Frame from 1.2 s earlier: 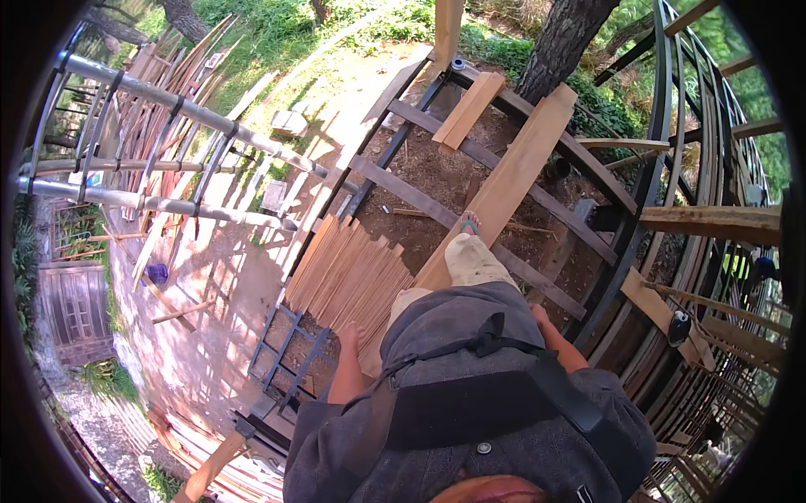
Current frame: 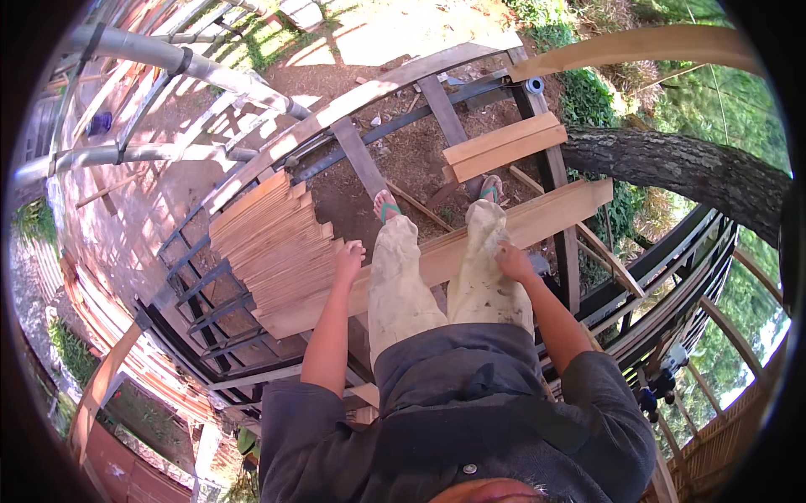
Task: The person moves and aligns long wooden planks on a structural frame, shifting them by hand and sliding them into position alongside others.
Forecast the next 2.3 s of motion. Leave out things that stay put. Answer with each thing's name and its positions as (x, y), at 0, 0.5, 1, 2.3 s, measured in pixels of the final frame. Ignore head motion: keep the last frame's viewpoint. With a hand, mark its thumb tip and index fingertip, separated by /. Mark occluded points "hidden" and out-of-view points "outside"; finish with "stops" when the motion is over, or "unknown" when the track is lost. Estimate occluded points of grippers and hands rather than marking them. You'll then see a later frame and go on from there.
left hand: (358, 247)/(361, 245) (372, 193)/(369, 199) (380, 215)/(369, 216) (384, 262)/(366, 262)
right hand: (496, 258)/(498, 245) (462, 249)/(459, 241) (454, 243)/(451, 234) (455, 239)/(453, 230)

